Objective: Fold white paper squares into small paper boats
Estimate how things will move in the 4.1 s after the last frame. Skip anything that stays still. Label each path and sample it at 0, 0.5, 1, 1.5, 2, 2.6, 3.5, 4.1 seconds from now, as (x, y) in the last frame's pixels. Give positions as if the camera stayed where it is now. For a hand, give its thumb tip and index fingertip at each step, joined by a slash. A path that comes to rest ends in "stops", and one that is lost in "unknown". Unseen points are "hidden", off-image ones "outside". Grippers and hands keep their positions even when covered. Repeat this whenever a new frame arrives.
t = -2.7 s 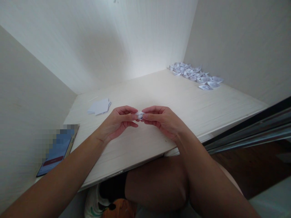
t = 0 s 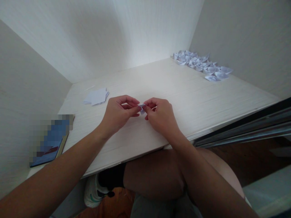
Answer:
small folded white paper boat: (142, 108) (141, 106) (143, 104) (141, 100) (140, 104) (142, 106) stops
left hand: (146, 107)/(138, 104) (144, 104)/(137, 101) (145, 105)/(139, 103) (142, 101)/(139, 95) (138, 102)/(144, 98) (144, 103)/(143, 101) (145, 105)/(142, 101) (147, 106)/(140, 101)
right hand: (142, 105)/(141, 108) (141, 103)/(142, 106) (143, 101)/(145, 103) (139, 102)/(143, 103) (141, 101)/(142, 104) (140, 102)/(142, 105) (144, 104)/(140, 105) (144, 105)/(145, 105)

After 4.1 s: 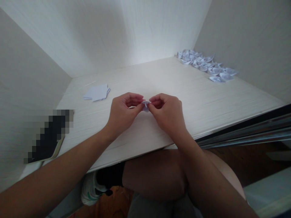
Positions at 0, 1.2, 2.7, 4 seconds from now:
small folded white paper boat: (146, 105) (153, 111) (152, 126) (149, 104)
left hand: (150, 104)/(143, 99) (149, 113)/(148, 115) (148, 129)/(141, 131) (152, 108)/(148, 111)
right hand: (147, 103)/(148, 103) (153, 115)/(152, 114) (156, 127)/(161, 129) (148, 109)/(152, 111)

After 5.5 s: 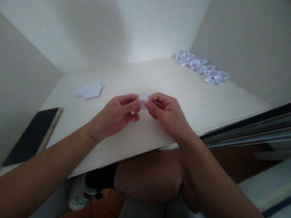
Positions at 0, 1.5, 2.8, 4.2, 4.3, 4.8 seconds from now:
small folded white paper boat: (143, 101) (143, 109) (146, 112) (141, 103) (142, 103) (144, 104)
left hand: (147, 102)/(142, 104) (148, 107)/(141, 113) (149, 112)/(142, 112) (141, 101)/(140, 104) (140, 101)/(140, 105) (143, 107)/(144, 105)
right hand: (140, 99)/(147, 106) (140, 107)/(145, 111) (153, 111)/(153, 115) (145, 106)/(139, 106) (145, 106)/(139, 107) (143, 106)/(143, 107)

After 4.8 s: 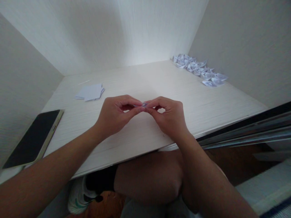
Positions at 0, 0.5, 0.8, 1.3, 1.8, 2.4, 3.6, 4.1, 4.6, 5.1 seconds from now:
small folded white paper boat: (144, 105) (145, 107) (144, 108) (145, 103) (210, 80) hidden hidden hidden hidden hidden
white paper sheet: (93, 92) (93, 92) (93, 92) (93, 92) (93, 92) (93, 92) (85, 92) (86, 93) (100, 68) (120, 82)
left hand: (144, 108)/(145, 107) (143, 109)/(144, 110) (143, 109)/(143, 110) (142, 111)/(144, 99) (144, 112)/(147, 103) (143, 112)/(148, 107) unknown
right hand: (143, 108)/(144, 109) (144, 108)/(146, 108) (145, 109)/(145, 110) (151, 107)/(148, 109) (213, 77)/(210, 78) (199, 78)/(202, 74) (93, 100)/(94, 94) (93, 96)/(92, 95) (107, 60)/(112, 65) (128, 76)/(135, 80)

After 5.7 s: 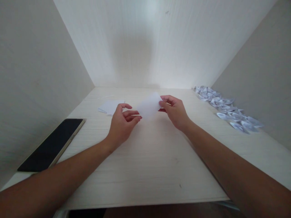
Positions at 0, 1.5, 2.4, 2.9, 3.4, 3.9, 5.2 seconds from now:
white paper sheet: (149, 106) (143, 115) (144, 115) (144, 116) (144, 118) (144, 120) (146, 117)
left hand: (142, 116)/(132, 107) (146, 115)/(139, 106) (145, 110)/(140, 105) (146, 111)/(141, 106) (145, 111)/(142, 108) (147, 116)/(145, 112) (144, 110)/(142, 106)
right hand: (157, 103)/(157, 100) (146, 112)/(147, 108) (148, 110)/(149, 107) (148, 108)/(150, 110) (147, 113)/(148, 111) (146, 116)/(147, 112) (148, 111)/(148, 105)

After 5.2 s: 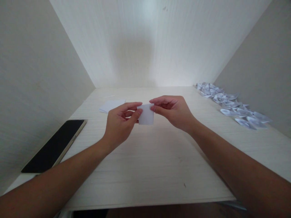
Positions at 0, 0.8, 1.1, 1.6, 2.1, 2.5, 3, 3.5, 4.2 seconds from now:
white paper sheet: (146, 114) (146, 115) (145, 115) (146, 113) (147, 111) (146, 110) (147, 111) (149, 113) (142, 106)
left hand: (145, 109)/(142, 104) (145, 110)/(142, 104) (144, 110)/(141, 105) (147, 114)/(139, 96) (147, 114)/(137, 94) (147, 112)/(137, 95) (145, 109)/(139, 100) (150, 116)/(147, 113) (145, 109)/(142, 107)
right hand: (148, 109)/(149, 103) (148, 112)/(148, 103) (146, 117)/(146, 109) (148, 116)/(148, 100) (149, 114)/(149, 95) (149, 113)/(149, 95) (147, 113)/(148, 97) (147, 115)/(145, 98) (146, 115)/(145, 110)

